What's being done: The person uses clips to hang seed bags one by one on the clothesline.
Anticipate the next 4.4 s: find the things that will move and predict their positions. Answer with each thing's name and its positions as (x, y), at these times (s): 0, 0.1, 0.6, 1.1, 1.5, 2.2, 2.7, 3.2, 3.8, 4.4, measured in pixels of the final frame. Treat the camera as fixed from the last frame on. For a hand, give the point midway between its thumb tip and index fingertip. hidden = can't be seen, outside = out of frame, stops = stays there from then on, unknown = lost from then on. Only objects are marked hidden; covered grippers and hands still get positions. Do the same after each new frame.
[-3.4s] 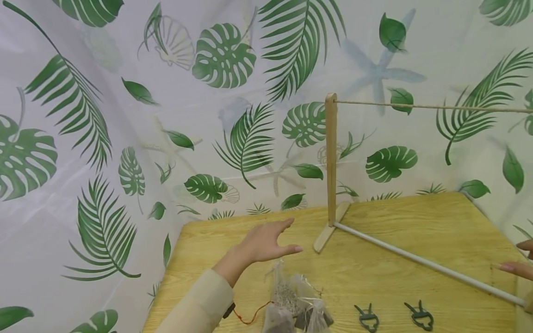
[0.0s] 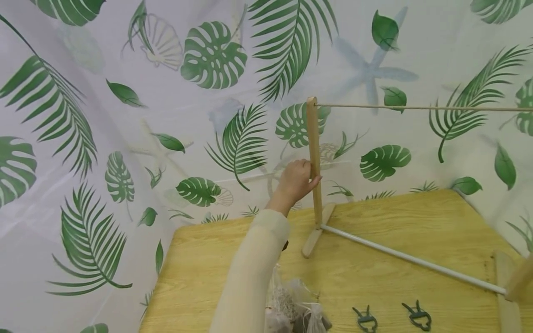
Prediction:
wooden clothesline rack: (408, 258) (405, 257) (390, 255) (374, 252) (362, 251) (343, 251) (332, 251) stops
left hand: (319, 172) (317, 173) (302, 181) (288, 188) (277, 194) (258, 203) (247, 207) (244, 213) (253, 250) (280, 281)

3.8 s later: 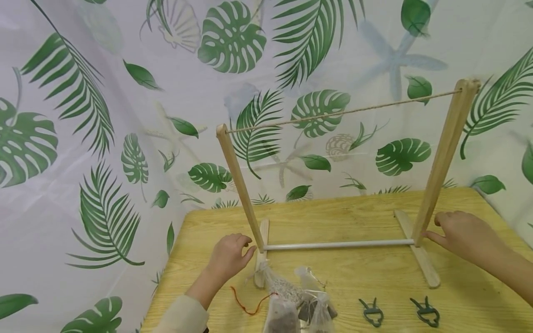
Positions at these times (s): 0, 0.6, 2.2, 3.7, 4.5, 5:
mesh bag of brown seeds: (321, 315) (321, 315) (334, 317) (340, 323) (344, 280) (344, 233)
dark green clip: (426, 313) (426, 313) hidden (403, 274) (394, 249) (398, 221)
left hand: (263, 239) (289, 271) (334, 313) (344, 304) (346, 262) (347, 218)
right hand: (424, 228) (420, 270) (401, 283) (394, 271) (384, 247) (388, 221)

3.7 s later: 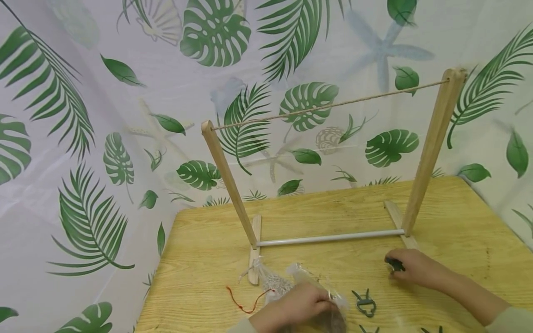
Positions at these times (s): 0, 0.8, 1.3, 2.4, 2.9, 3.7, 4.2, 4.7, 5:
mesh bag of brown seeds: (333, 316) (336, 274) (335, 228) (358, 171) (376, 160) (392, 144) (392, 144) (387, 152) (392, 150)
dark green clip: (394, 265) (384, 241) (387, 213) (400, 138) (418, 99) (408, 86) (401, 90) (399, 100) (404, 107)
left hand: (337, 297) (338, 255) (338, 212) (364, 149) (387, 135) (400, 117) (399, 115) (391, 128) (379, 155)
right hand: (385, 262) (375, 239) (378, 213) (392, 148) (410, 107) (398, 90) (392, 102) (392, 108) (398, 116)

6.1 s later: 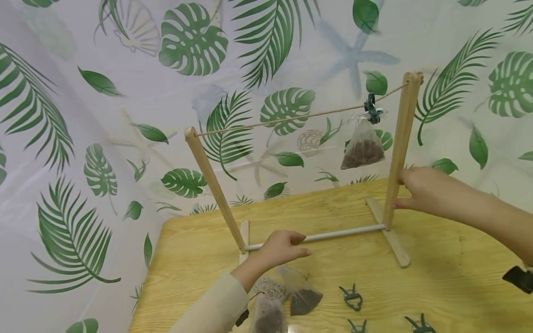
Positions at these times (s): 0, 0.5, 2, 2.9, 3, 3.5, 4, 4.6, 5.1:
dark green clip: (352, 298) (352, 298) (351, 301) (348, 301) (349, 298) (341, 277) (338, 267) (344, 268) (345, 257)
left hand: (315, 237) (300, 252) (297, 263) (306, 278) stops
right hand: (392, 194) (382, 240) (347, 281) (342, 283) (343, 279) (345, 265) (341, 261) stops

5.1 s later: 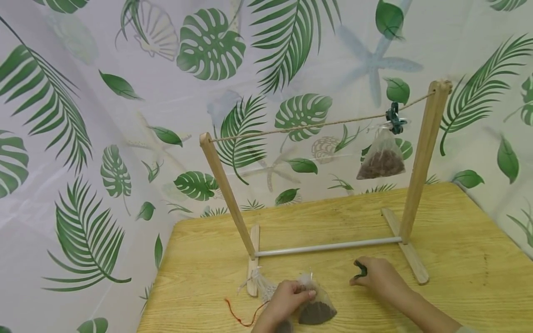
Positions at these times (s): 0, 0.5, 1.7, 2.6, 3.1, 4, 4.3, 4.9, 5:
mesh bag of black seeds: (316, 305) (310, 292) (319, 219) (331, 173) (335, 162) (336, 163) (337, 170) stops
dark green clip: (361, 270) (361, 250) (351, 181) (341, 118) (334, 114) (336, 118) (335, 127) stops
left hand: (314, 287) (314, 270) (322, 205) (333, 155) (338, 143) (337, 142) (339, 152) (326, 165) (321, 168)
right hand: (355, 269) (350, 250) (344, 192) (332, 118) (325, 114) (327, 124) (330, 116) (342, 145) (344, 151)

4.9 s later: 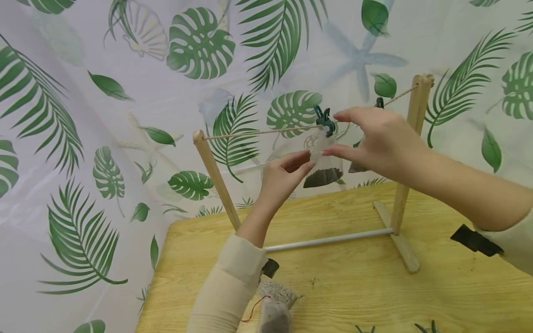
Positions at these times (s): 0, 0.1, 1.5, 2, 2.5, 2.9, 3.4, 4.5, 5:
seed bag with red drawstring: (275, 317) (275, 317) (275, 317) (274, 316) (274, 318) (274, 318) (275, 317) (278, 294) (280, 263)
dark green clip: (365, 329) (365, 329) (365, 329) (362, 329) (357, 318) (354, 310) (346, 298) (342, 259) (339, 227)
left hand: (318, 160) (313, 163) (281, 272) (274, 289) (274, 296) (274, 294) (276, 300) (288, 274) (287, 246)
right hand: (331, 139) (332, 145) (356, 282) (358, 309) (360, 318) (354, 308) (346, 298) (334, 262) (333, 232)

